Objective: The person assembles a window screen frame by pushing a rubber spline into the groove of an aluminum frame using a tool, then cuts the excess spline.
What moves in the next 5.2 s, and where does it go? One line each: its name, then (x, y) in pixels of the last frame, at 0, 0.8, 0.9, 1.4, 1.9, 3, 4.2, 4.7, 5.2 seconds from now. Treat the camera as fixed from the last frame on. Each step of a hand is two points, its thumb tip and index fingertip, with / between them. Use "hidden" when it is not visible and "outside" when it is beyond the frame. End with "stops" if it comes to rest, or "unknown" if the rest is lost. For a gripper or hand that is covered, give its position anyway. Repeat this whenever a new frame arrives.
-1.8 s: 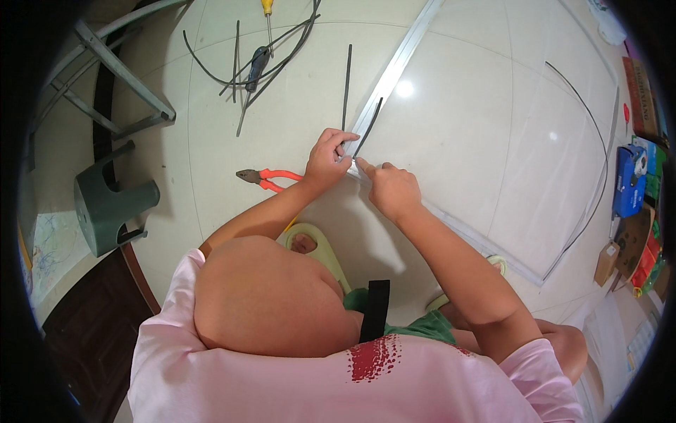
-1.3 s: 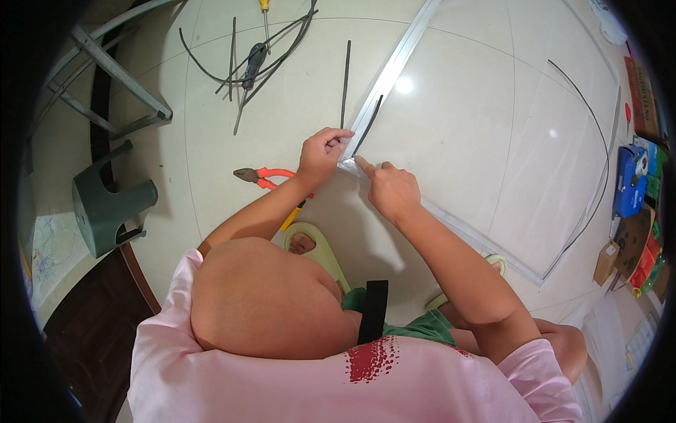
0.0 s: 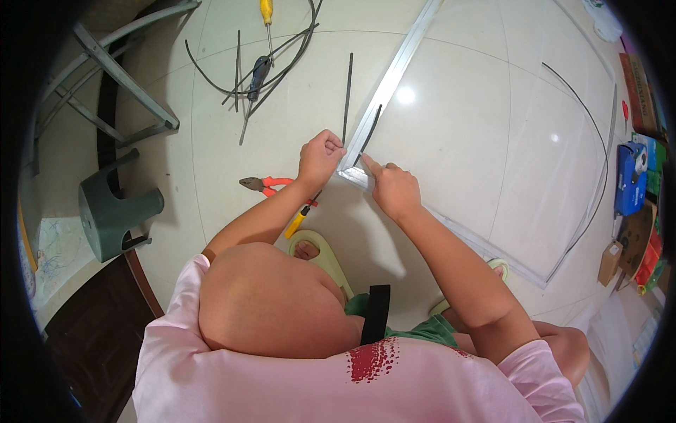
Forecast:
purple-handled metal spline tool: hidden hidden hidden hidden hidden hidden (542, 279) (561, 265) (494, 196)
left hand: (343, 151)/(337, 147) (352, 159)/(366, 142) (353, 159)/(368, 143) (350, 159)/(359, 135) (343, 160)/(351, 135) (525, 275)/(540, 272) (524, 281)/(545, 274) (519, 276)/(536, 270) (360, 161)/(358, 152)
right hand: (381, 184)/(367, 157) (385, 186)/(369, 160) (386, 185)/(368, 159) (383, 187)/(368, 160) (383, 182)/(371, 156) (541, 271)/(548, 267) (538, 278)/(537, 279) (559, 263)/(555, 266) (499, 212)/(495, 209)

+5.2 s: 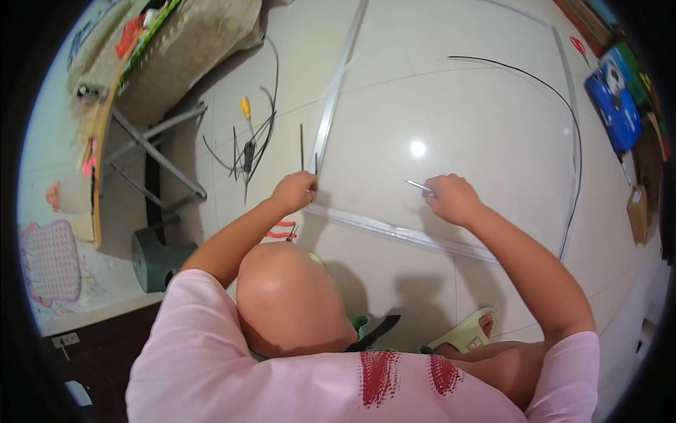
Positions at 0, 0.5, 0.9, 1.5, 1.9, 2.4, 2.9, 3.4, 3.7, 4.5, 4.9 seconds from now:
short black rubber spline: (316, 166) (316, 166) (321, 177) (317, 175) (325, 171) (335, 167) (351, 159) stops
purple-handled metal spline tool: (423, 188) (343, 180) (343, 177) (339, 179) (349, 177) (359, 173) stops
left hand: (316, 196)/(314, 190) (319, 202)/(317, 203) (320, 204)/(318, 205) (319, 203)/(315, 204) (320, 202)/(317, 203) (321, 193)/(323, 192) (320, 192)/(317, 185) (316, 200)/(318, 176) stops
right hand: (432, 200)/(432, 200) (334, 192)/(339, 192) (334, 191)/(341, 192) (329, 191)/(337, 193) (335, 187)/(340, 189) (349, 183)/(355, 183) (355, 189)/(368, 175) stops

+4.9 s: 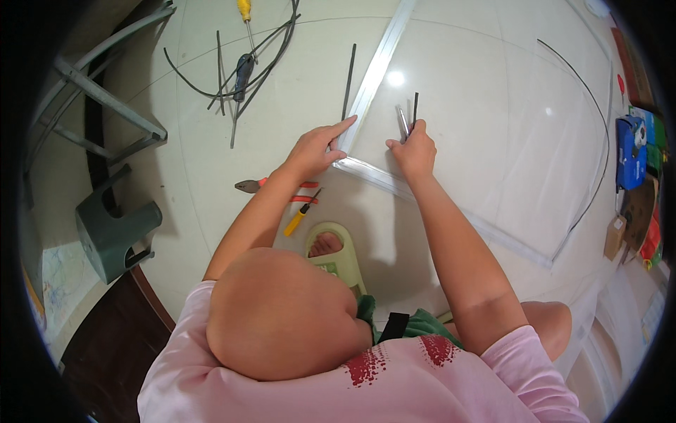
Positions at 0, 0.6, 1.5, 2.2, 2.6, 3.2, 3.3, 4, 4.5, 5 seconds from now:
short black rubber spline: (415, 113) (364, 127) (364, 123) stops
purple-handled metal spline tool: (402, 124) (374, 132) (373, 131) (373, 128) (372, 127) (369, 131) (369, 131) (372, 145) (352, 161) (353, 162)
left hand: (343, 158)/(355, 117) (340, 161)/(354, 117) (341, 161)/(353, 116) (342, 158)/(357, 119) (343, 160)/(359, 125) (342, 163)/(359, 132) stops
right hand: (392, 144)/(412, 135) (351, 144)/(361, 149) (355, 144)/(362, 147) (355, 144)/(362, 145) (354, 145)/(363, 145) (352, 147)/(367, 148) (350, 148)/(366, 147) (374, 158)/(371, 145) (378, 181)/(354, 157) (377, 182)/(355, 159)

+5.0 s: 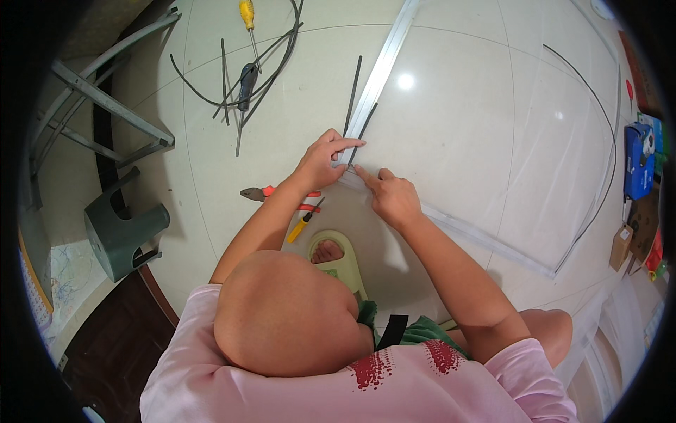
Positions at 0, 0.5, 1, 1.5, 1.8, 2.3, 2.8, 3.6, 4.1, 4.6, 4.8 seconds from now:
right hand: (380, 191)/(358, 168) (377, 193)/(357, 168) (377, 192)/(355, 170) (376, 192)/(357, 170) (367, 187)/(353, 169) (372, 185)/(359, 165) (372, 185)/(359, 163) (377, 184)/(362, 159) (377, 179)/(359, 156) (378, 174)/(361, 154) (376, 172)/(359, 152)

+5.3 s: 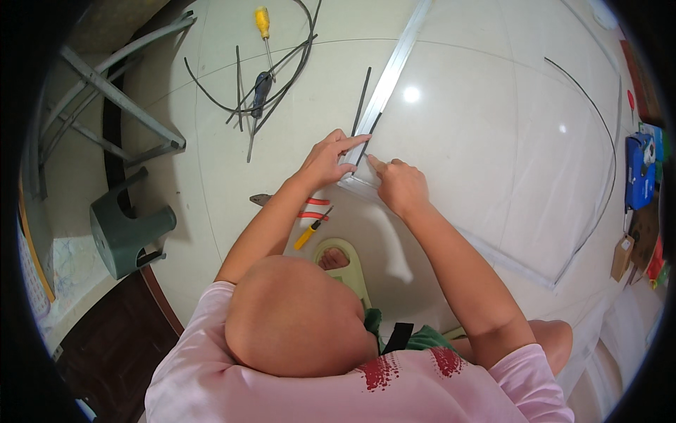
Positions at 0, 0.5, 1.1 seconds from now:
left hand: (352, 168)/(368, 138) (348, 155)/(360, 131) (346, 146)/(361, 129)

